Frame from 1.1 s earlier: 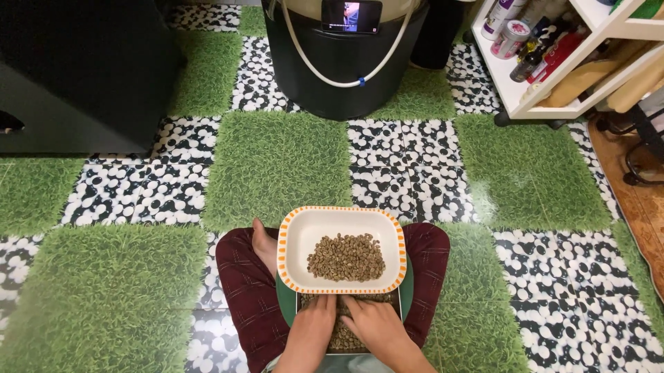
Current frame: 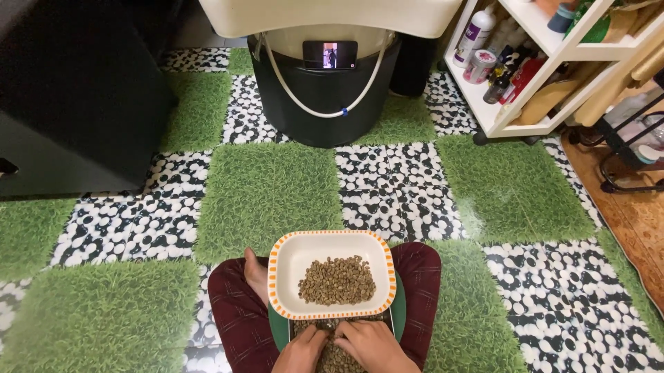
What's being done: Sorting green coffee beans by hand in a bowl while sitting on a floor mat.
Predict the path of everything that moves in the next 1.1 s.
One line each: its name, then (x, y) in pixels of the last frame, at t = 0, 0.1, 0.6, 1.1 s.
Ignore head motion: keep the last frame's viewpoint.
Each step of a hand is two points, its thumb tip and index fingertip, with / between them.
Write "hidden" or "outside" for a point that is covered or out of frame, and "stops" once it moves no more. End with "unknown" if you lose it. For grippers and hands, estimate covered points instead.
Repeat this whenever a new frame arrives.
left hand: (316, 348)/(324, 335) (318, 346)/(324, 336) (328, 345)/(328, 341) (330, 352)/(330, 345)

